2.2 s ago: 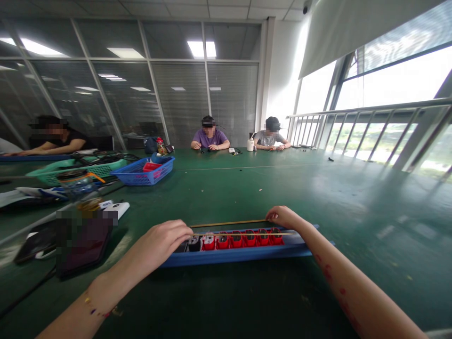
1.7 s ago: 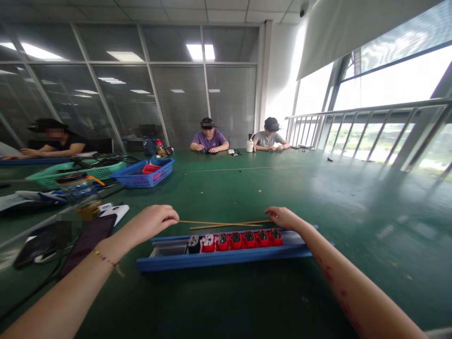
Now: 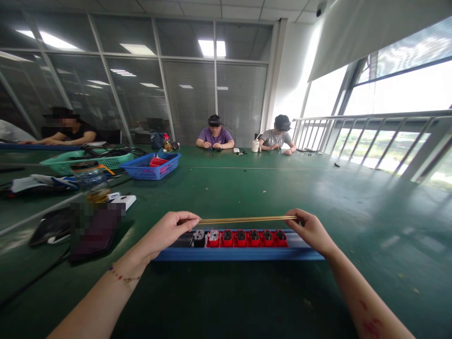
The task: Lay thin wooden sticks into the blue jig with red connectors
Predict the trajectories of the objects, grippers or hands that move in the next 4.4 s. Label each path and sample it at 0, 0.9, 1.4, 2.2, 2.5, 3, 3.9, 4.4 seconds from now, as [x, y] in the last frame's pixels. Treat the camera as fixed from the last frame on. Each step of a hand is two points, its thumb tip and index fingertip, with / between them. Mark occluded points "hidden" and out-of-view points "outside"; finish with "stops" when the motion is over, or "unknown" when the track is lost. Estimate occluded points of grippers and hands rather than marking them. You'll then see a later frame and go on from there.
thin wooden stick: [247, 218] [242, 231] [243, 231] [243, 232] [251, 222] [277, 218] [233, 222] [233, 222]
thin wooden stick: [247, 219] [242, 233] [243, 233] [242, 235] [243, 235] [243, 235] [239, 230] [213, 219]
thin wooden stick: [247, 221] [243, 235] stops
left hand: [200, 221]/[204, 221] [201, 227]/[198, 230] [201, 229]/[199, 232] [199, 228]/[196, 233] [200, 229]/[197, 234] [199, 228]/[197, 234] [191, 225]/[190, 227] [170, 215]/[169, 216]
right hand: [286, 220]/[284, 218] [284, 231]/[281, 230] [285, 229]/[281, 229] [287, 229]/[290, 243] [301, 214]/[300, 221] [325, 204]/[322, 209] [278, 223]/[269, 221] [276, 222]/[270, 221]

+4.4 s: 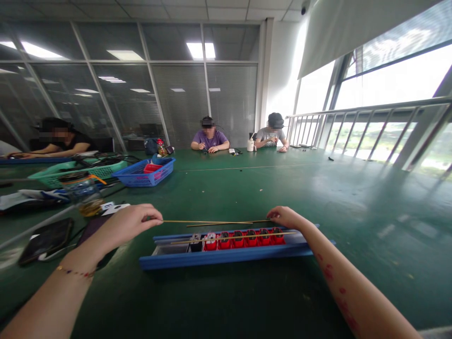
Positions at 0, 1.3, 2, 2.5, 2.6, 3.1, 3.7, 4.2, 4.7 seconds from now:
thin wooden stick: [230, 223] [230, 223] [230, 223] [231, 224] [231, 224] [233, 209] [235, 230] stops
thin wooden stick: [208, 222] [230, 224] [230, 224] [231, 224] [231, 224] [233, 210] [235, 231] [236, 233] [238, 234]
thin wooden stick: [230, 237] [217, 223] [229, 226] [230, 225] [230, 225] [230, 211] [231, 234] [231, 237] [232, 238]
left hand: [164, 221]/[163, 223] [169, 215]/[172, 214] [188, 228]/[192, 227] [190, 226]/[199, 225] [190, 226]/[198, 225] [193, 215]/[198, 213] [193, 229]/[193, 232] [195, 233]/[194, 239] [195, 233]/[194, 238]
right hand: [273, 220]/[267, 219] [272, 220]/[267, 220] [266, 224]/[265, 218] [271, 222]/[263, 222] [271, 223]/[263, 223] [275, 208]/[272, 207] [278, 224]/[276, 226] [277, 227]/[275, 229] [280, 226]/[288, 238]

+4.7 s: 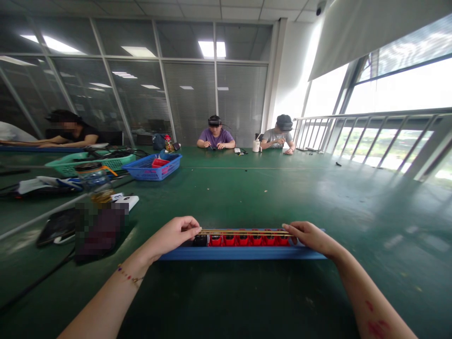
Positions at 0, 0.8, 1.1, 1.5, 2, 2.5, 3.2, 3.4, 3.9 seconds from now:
thin wooden stick: [244, 231] [266, 220] [274, 212] [249, 215] [235, 220] stops
thin wooden stick: [244, 233] [247, 232] [247, 232] [247, 232] [247, 232] [244, 231] [219, 208] [217, 212] [236, 221]
left hand: [202, 228]/[200, 233] [201, 229]/[199, 235] [201, 229]/[199, 234] [201, 228]/[199, 234] [200, 228]/[196, 235] [195, 229]/[194, 232] [173, 206]/[174, 203] [178, 211]/[178, 211] [202, 220]/[203, 223]
right hand: [286, 227]/[293, 241] [317, 203]/[316, 207] [320, 204]/[318, 207] [290, 210]/[289, 212] [275, 222]/[269, 221] stops

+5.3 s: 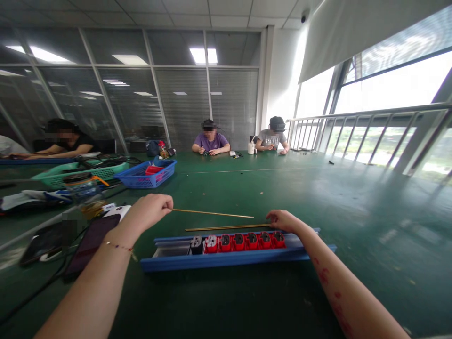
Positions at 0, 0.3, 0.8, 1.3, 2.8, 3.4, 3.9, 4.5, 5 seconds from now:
thin wooden stick: [229, 228] [229, 228] [232, 227] [232, 221] [237, 235] [239, 235] [249, 221] [248, 224] [230, 225]
thin wooden stick: [229, 227] [229, 227] [231, 226] [233, 221] [239, 236] [240, 236] [245, 236] [245, 236] [240, 236]
thin wooden stick: hidden [230, 221] [232, 225] [232, 221] [234, 241] stops
right hand: [272, 225]/[267, 220] [272, 226]/[266, 219] [273, 223]/[264, 224] [273, 218]/[269, 219] [279, 232]/[277, 233] [278, 230]/[285, 241] [298, 205]/[301, 215] [287, 217]/[290, 221] [269, 223]/[269, 224]

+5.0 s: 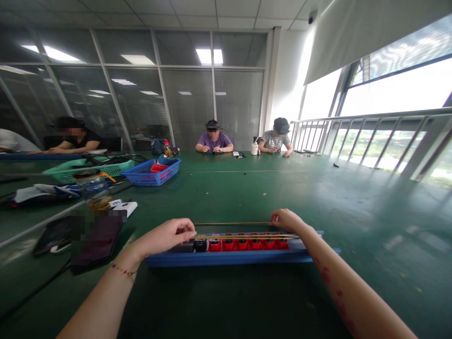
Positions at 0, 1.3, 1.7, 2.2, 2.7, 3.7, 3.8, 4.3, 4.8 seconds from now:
thin wooden stick: [234, 224] [234, 225] [234, 225] [234, 225] [234, 225] [238, 224] [238, 224] [242, 220] [240, 231]
thin wooden stick: [244, 235] [234, 222] [236, 223] [236, 223] [236, 223] [238, 224] [238, 224] [242, 222] [240, 232]
thin wooden stick: [239, 238] [239, 238] [239, 238] [251, 236] [225, 222] [239, 224] [240, 224] [245, 222] [242, 234]
left hand: [197, 234]/[195, 237] [198, 225]/[196, 227] [210, 218]/[209, 221] [198, 235]/[200, 239] [178, 219]/[178, 220] [202, 225]/[207, 226] [202, 224]/[206, 226] [200, 221]/[204, 217] [201, 229]/[199, 235]
right hand: [272, 224]/[272, 225] [270, 224]/[269, 222] [275, 223]/[270, 224] [275, 223]/[270, 224] [278, 221]/[269, 220] [276, 225]/[269, 224] [276, 225]/[270, 224] [284, 223]/[276, 219] [287, 232]/[279, 228]

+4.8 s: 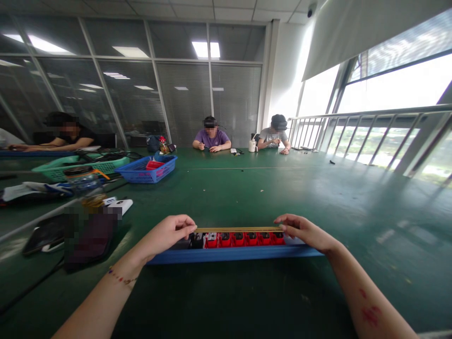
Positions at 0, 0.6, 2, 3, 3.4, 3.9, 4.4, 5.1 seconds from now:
thin wooden stick: [237, 228] [237, 229] [260, 220] [230, 221] stops
thin wooden stick: [237, 229] [237, 231] [243, 232] [237, 232] [237, 229] [215, 216] [225, 220] [232, 221]
left hand: [197, 226]/[195, 231] [198, 230]/[197, 232] [197, 230]/[198, 233] [189, 233]/[186, 239] [188, 229]/[187, 232] [159, 210]/[162, 205] [185, 220]/[182, 223] [201, 224]/[200, 227]
right hand: [283, 228]/[275, 224] [280, 226]/[273, 224] [311, 202]/[306, 199] [272, 219]/[265, 219] [272, 220]/[266, 220] [273, 219]/[266, 219] [265, 219]/[264, 218] [273, 219]/[267, 220]

